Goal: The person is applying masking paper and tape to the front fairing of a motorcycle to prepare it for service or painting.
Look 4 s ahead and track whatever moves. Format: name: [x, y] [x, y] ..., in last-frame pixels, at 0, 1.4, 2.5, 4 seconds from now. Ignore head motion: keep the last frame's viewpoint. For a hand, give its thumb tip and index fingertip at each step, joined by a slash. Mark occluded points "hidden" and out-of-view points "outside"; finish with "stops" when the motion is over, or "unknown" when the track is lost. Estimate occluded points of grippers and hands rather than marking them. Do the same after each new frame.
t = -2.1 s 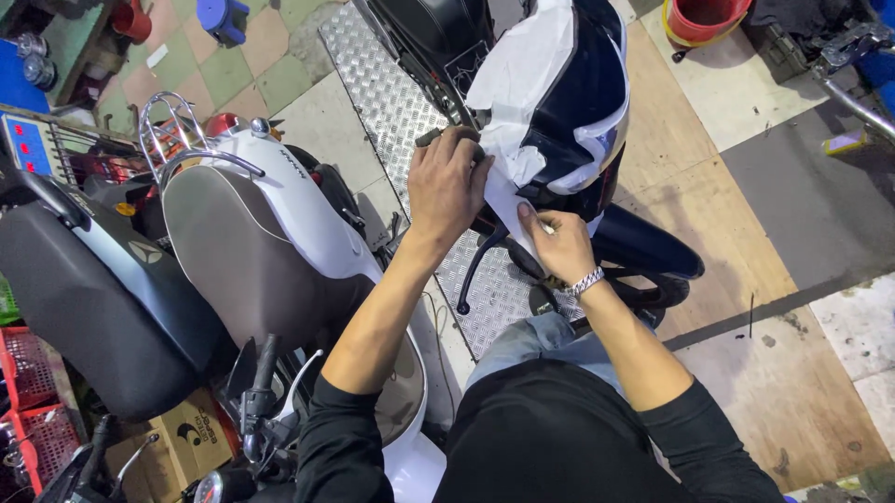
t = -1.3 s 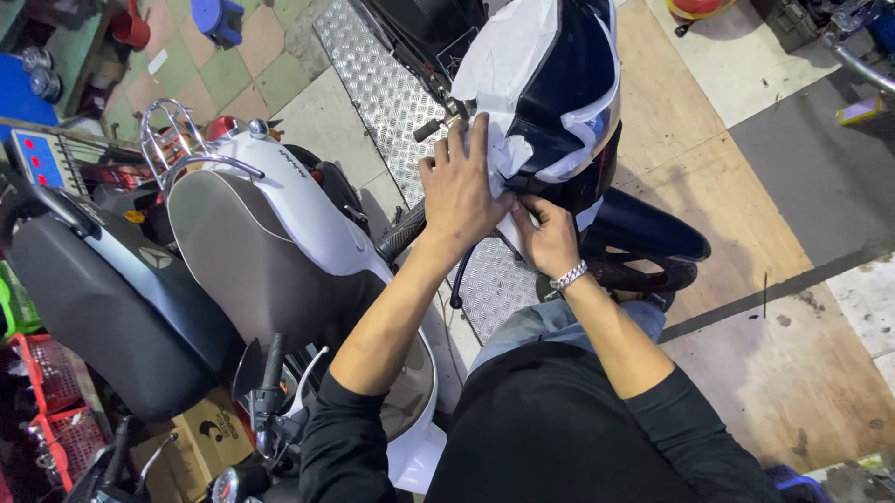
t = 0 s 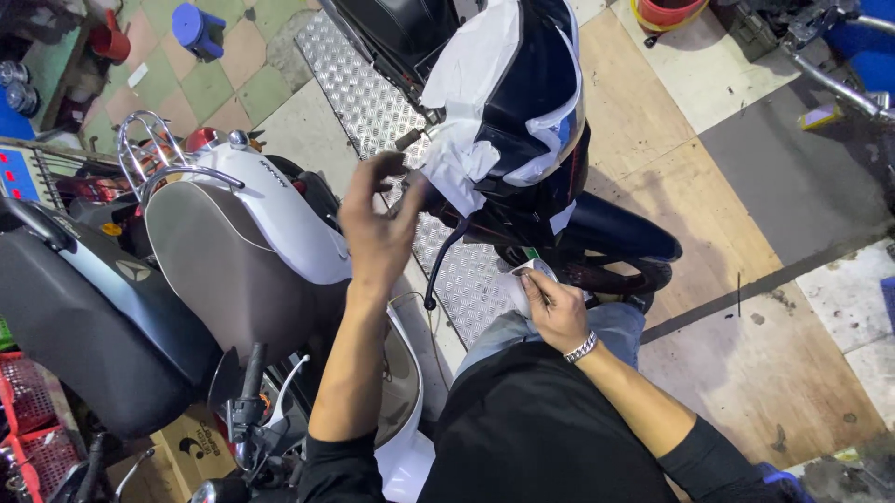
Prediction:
roll of white masking tape: [529, 286] [546, 297] [643, 279] [580, 182]
left hand: [429, 177]/[402, 151] [497, 120]/[475, 107] [437, 186]/[423, 142] [525, 180]/[518, 175]
right hand: [527, 280]/[522, 273] [550, 284]/[545, 281] [646, 266]/[639, 255] [562, 174]/[561, 178]

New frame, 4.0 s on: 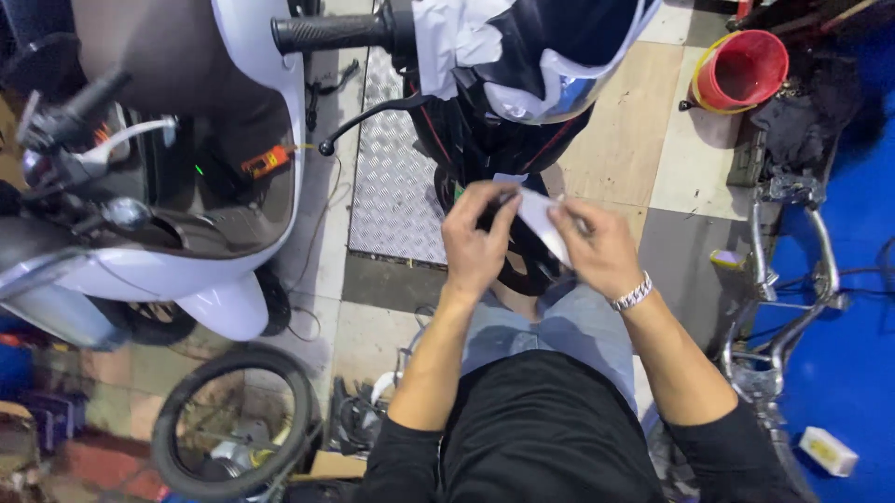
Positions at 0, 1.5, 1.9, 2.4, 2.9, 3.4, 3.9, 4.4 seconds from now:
roll of white masking tape: [562, 231] [548, 189] [545, 199] [548, 164] [542, 185] [538, 199] [551, 238] [534, 199]
left hand: [519, 198]/[517, 188] [507, 171]/[503, 166] [460, 171]/[457, 168] [481, 160]/[474, 157] [468, 169]/[464, 163] [468, 172]/[468, 165] [481, 206]/[488, 189] [503, 167]/[512, 148]
right hand: [553, 212]/[550, 214] [532, 202]/[531, 168] [524, 201]/[529, 189] [569, 150]/[551, 152] [526, 194]/[528, 184] [523, 203]/[525, 191] [525, 252]/[523, 240] [523, 221]/[511, 199]

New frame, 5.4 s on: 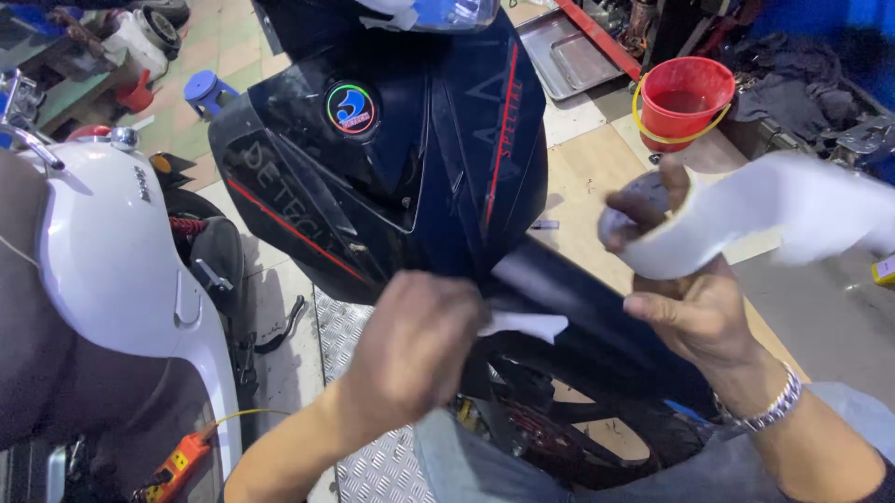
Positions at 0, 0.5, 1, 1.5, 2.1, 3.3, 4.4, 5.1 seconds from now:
roll of white masking tape: [654, 226] [554, 195] outside outside outside outside outside outside
short piece of masking tape: [524, 326] [429, 249] outside outside outside outside outside hidden
left hand: [478, 329]/[490, 312] [410, 264]/[418, 202] outside outside outside outside outside unknown
right hand: [623, 321]/[669, 159] [486, 265]/[520, 143] outside outside outside outside outside outside

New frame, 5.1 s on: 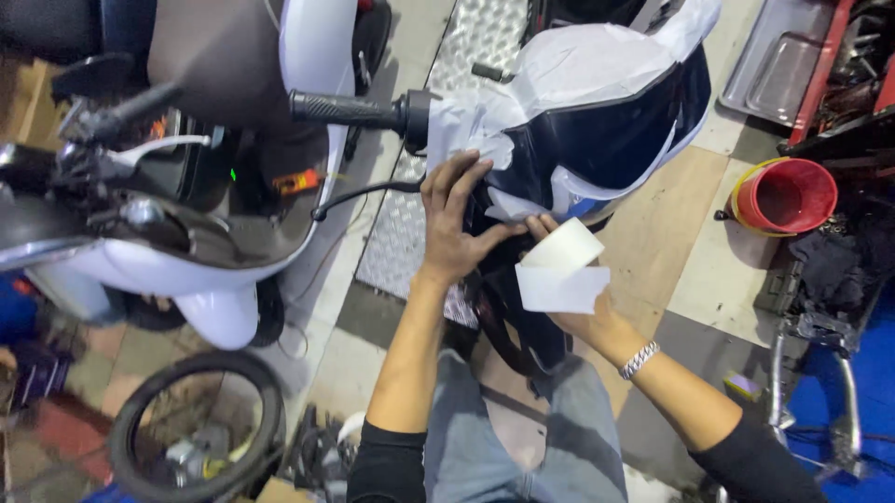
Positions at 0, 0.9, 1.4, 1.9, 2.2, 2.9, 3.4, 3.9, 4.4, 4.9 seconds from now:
roll of white masking tape: [564, 251] [559, 243] [546, 228] [550, 225] [539, 233] [566, 187] [560, 194] [547, 204] [581, 202] [632, 239]
left hand: [532, 227]/[491, 162] [517, 208]/[493, 173] [493, 237]/[482, 216] [516, 233]/[498, 203] [517, 231]/[499, 198] [508, 222]/[509, 206] [513, 225]/[510, 209] [525, 226]/[512, 206] [544, 227]/[529, 202] [544, 240]/[529, 201]
right hand: [540, 238]/[538, 219] [527, 259]/[520, 241] [528, 260]/[519, 244] [530, 263]/[519, 239] [523, 263]/[505, 225] [511, 206]/[535, 177] [510, 210]/[524, 183] [501, 214]/[512, 190] [528, 223]/[529, 188] [582, 252]/[593, 244]

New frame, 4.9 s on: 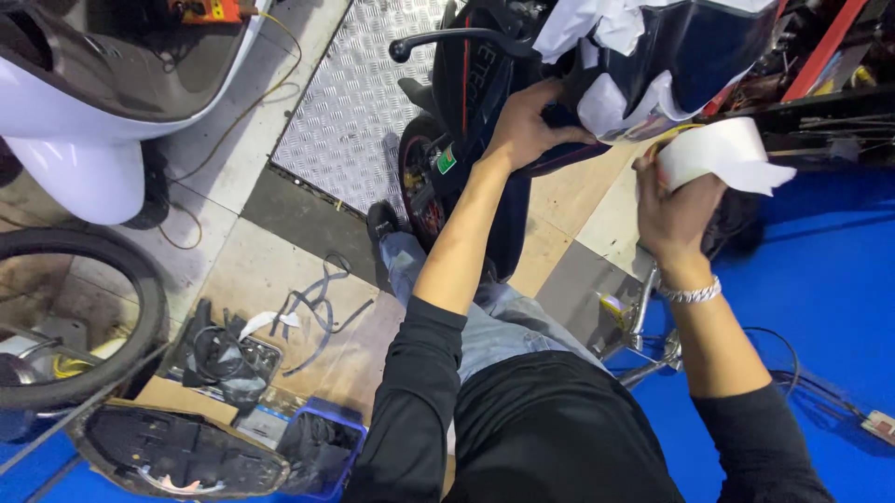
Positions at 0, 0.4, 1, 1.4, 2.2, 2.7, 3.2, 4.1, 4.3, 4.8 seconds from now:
roll of white masking tape: [710, 154] [617, 206] [589, 310] [639, 255] [647, 269] [705, 215] [734, 214] [689, 219] [697, 215] [751, 176]
long strip of masking tape: hidden hidden hidden [569, 245] [591, 265] [616, 254] [604, 271] [592, 289] [643, 279] [551, 237]
left hand: [593, 144]/[582, 95] [627, 244]/[608, 172] [559, 272]/[560, 257] [532, 224]/[525, 218] [565, 255]/[557, 255] [590, 265]/[559, 248] [699, 261]/[698, 251] [680, 259]/[674, 254] [675, 255]/[668, 253] [548, 229]/[540, 210]
right hand: [643, 163]/[660, 154] [595, 245]/[608, 238] [590, 354]/[600, 331] [615, 262]/[624, 276] [631, 276]/[616, 259] [676, 245]/[671, 239] [704, 254]/[707, 257] [668, 257]/[662, 248] [676, 256]/[668, 247] [721, 233]/[718, 181]

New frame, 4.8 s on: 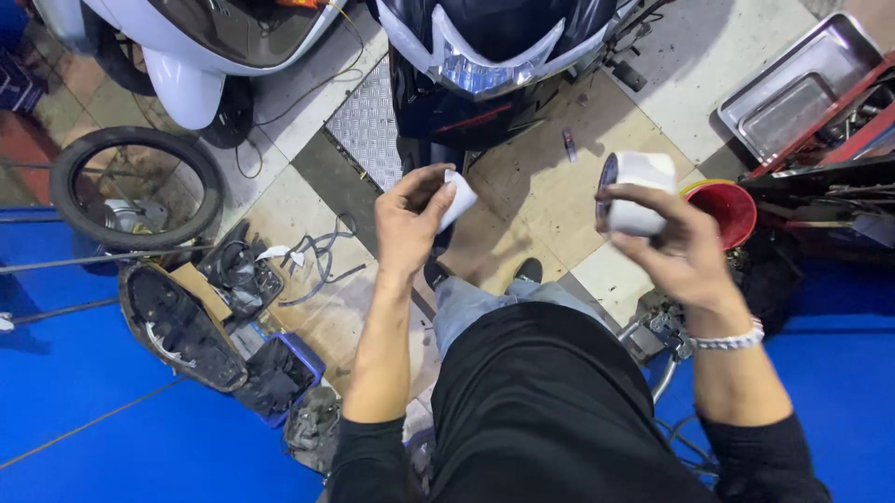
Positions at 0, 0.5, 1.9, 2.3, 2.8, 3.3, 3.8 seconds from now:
roll of white masking tape: [636, 193] [579, 168] [612, 93] [609, 94] [595, 143] [611, 135] outside
long strip of masking tape: [454, 198] [503, 180] [530, 84] [527, 85] [529, 98] [498, 91] hidden
left hand: [453, 190]/[450, 171] [455, 177]/[440, 167] [499, 77]/[473, 63] [497, 73]/[470, 60] [499, 86]/[446, 51] [520, 111]/[457, 81] [540, 125]/[499, 118]
right hand: [596, 242]/[603, 189] [537, 198]/[543, 199] [556, 87]/[567, 93] [555, 87]/[563, 94] [598, 79]/[609, 96] [584, 82]/[614, 91] outside

